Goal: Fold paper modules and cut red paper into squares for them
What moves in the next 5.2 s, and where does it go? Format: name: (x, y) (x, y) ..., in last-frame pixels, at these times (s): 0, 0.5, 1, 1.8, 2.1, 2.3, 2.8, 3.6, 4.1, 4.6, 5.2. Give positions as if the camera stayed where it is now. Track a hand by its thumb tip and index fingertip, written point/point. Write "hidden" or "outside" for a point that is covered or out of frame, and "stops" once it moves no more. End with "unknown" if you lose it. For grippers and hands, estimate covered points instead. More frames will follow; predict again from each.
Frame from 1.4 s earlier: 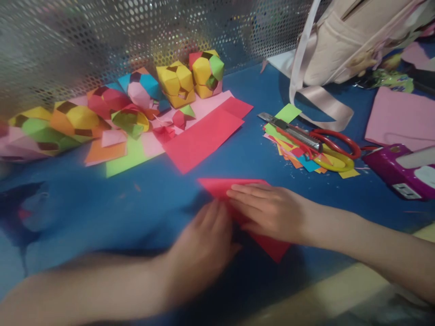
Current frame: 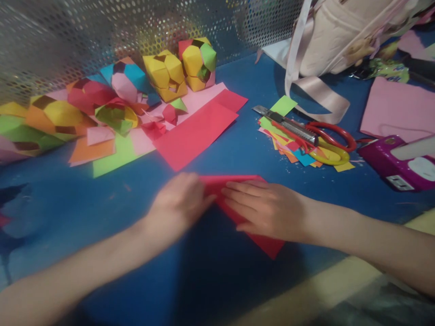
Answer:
red paper sheet: (246, 208) (246, 207) (247, 209) (245, 209) (244, 208) (244, 208) (247, 207) (243, 209) (242, 208) (256, 209) (222, 129)
left hand: (210, 195)/(199, 198) (212, 196)/(199, 195) (214, 197)/(198, 191) (214, 206)/(220, 206) (215, 206)/(221, 204) (216, 204)/(218, 207) (217, 206)/(229, 195) (223, 207)/(227, 196) (213, 198)/(208, 201) (217, 192)/(219, 178) (199, 157)/(186, 146)
right hand: (232, 224)/(225, 202) (232, 225)/(224, 201) (232, 228)/(223, 201) (235, 206)/(231, 205) (231, 201)/(219, 195) (244, 194)/(235, 189) (251, 187)/(242, 185) (237, 202)/(226, 188) (243, 193)/(249, 178) (267, 175)/(255, 177) (261, 132)/(253, 120)

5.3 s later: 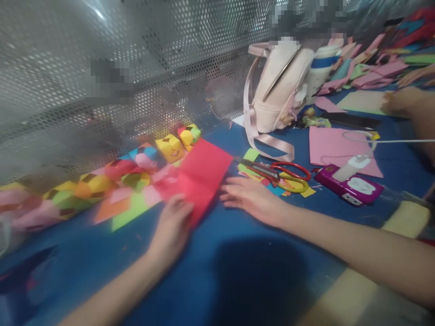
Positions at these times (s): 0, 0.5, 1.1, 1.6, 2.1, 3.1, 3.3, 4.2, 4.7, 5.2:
red paper sheet: (202, 178) (208, 197) (225, 225) (218, 209) (215, 207) (215, 209) stops
left hand: (197, 204)/(187, 198) (193, 210)/(194, 200) (203, 238)/(211, 234) (202, 223)/(207, 220) (202, 225)/(196, 217) (201, 227)/(202, 226) (201, 227)/(202, 226) (207, 229)/(213, 227) (205, 237)/(211, 238) (197, 248)/(207, 245)
right hand: (225, 189)/(222, 181) (227, 201)/(218, 203) (233, 227)/(236, 229) (231, 218)/(238, 224) (233, 215)/(247, 221) (232, 216)/(245, 223) (232, 216)/(244, 223) (232, 216)/(233, 222) (232, 227)/(234, 230) (244, 217)/(244, 228)

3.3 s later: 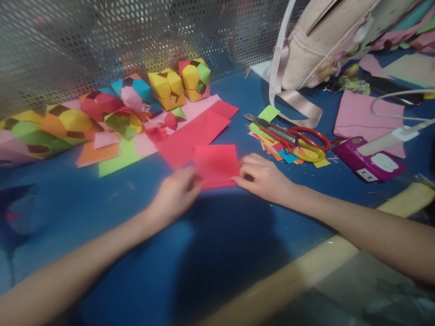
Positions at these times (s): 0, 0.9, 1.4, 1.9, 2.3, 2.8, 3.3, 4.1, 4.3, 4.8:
red paper sheet: (216, 167) (215, 167) (215, 167) (215, 169) (215, 169) (215, 171) (216, 172) (208, 167) (213, 172) (220, 191)
left hand: (198, 183)/(200, 182) (205, 185)/(210, 185) (203, 192)/(208, 194) (194, 201)/(204, 200) (221, 216)/(222, 204) (209, 204)/(204, 205) (191, 176)/(195, 166) (195, 168)/(192, 161) (194, 180)/(200, 178) (202, 197)/(213, 185)
right hand: (233, 175)/(245, 184) (234, 175)/(233, 181) (233, 185)/(233, 189) (248, 178)/(244, 188) (235, 195)/(229, 198) (239, 162)/(229, 161) (230, 160)/(219, 150) (230, 147)/(223, 152) (227, 160)/(226, 164) (246, 188)/(245, 194)

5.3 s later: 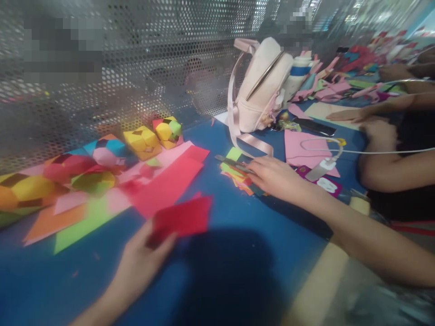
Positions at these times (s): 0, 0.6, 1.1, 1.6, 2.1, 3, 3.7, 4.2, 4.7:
red paper sheet: (182, 220) (173, 206) (174, 214) (179, 218) (212, 256) (185, 215) (188, 213) stops
red and black utility knife: (241, 168) (241, 168) (234, 197) (237, 206) (241, 196) (243, 209) (246, 211) (247, 211) (249, 216)
left hand: (176, 229)/(173, 219) (175, 227)/(167, 213) (168, 223)/(163, 209) (170, 231)/(166, 215) (189, 285)/(200, 274) (174, 229)/(164, 215) (176, 232)/(176, 216) (176, 235)/(179, 225) (177, 237)/(181, 225)
right hand: (248, 174)/(247, 174) (244, 174)/(243, 169) (243, 199)/(234, 193) (246, 208)/(238, 201) (251, 200)/(244, 195) (252, 212)/(243, 205) (255, 215)/(247, 207) (257, 213)/(249, 206) (260, 218)/(250, 211)

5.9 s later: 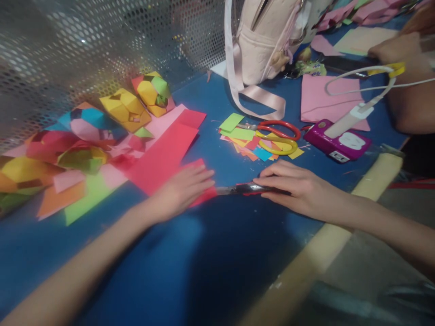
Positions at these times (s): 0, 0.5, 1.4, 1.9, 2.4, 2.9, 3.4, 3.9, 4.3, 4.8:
red and black utility knife: (251, 189) (252, 196) (251, 214) (245, 218) (238, 218) (233, 222) (224, 228) (252, 212) (255, 202) (249, 190)
left hand: (198, 193)/(216, 184) (199, 194)/(215, 185) (198, 191)/(213, 184) (198, 192)/(210, 187) (198, 194)/(210, 188) (199, 193)/(210, 187) (198, 192)/(210, 187) (194, 193)/(201, 174) (197, 207)/(197, 171) (196, 207)/(194, 164)
right hand: (265, 193)/(251, 188) (264, 202)/(250, 194) (263, 222)/(247, 213) (255, 225)/(243, 216) (249, 227)/(238, 217) (245, 228)/(232, 219) (241, 233)/(227, 227) (267, 221)/(251, 210) (267, 211)/(255, 201) (264, 199)/(251, 189)

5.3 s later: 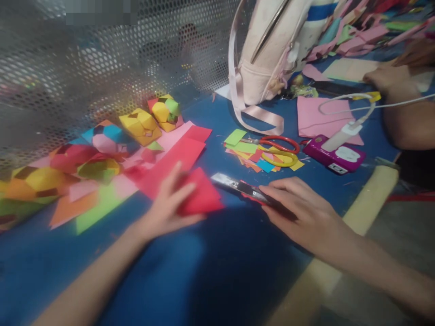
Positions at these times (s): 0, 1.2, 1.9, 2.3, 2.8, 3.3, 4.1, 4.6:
red paper sheet: (194, 193) (197, 196) (197, 197) (198, 196) (197, 197) (197, 197) (195, 197) (189, 182)
red and black utility knife: (253, 194) (228, 222) (222, 226) (218, 227) (215, 229) (226, 198) (257, 153) (257, 153)
left hand: (199, 212)/(193, 186) (197, 199)/(207, 190) (199, 201)/(207, 191) (200, 201)/(208, 192) (200, 201)/(208, 192) (198, 200)/(207, 189) (189, 191)/(199, 177) (171, 173)/(166, 159)
right hand: (267, 203)/(254, 194) (246, 228)/(234, 221) (241, 232)/(228, 225) (237, 232)/(225, 229) (235, 234)/(223, 232) (242, 200)/(229, 196) (204, 185)/(196, 170) (205, 163)/(201, 160)

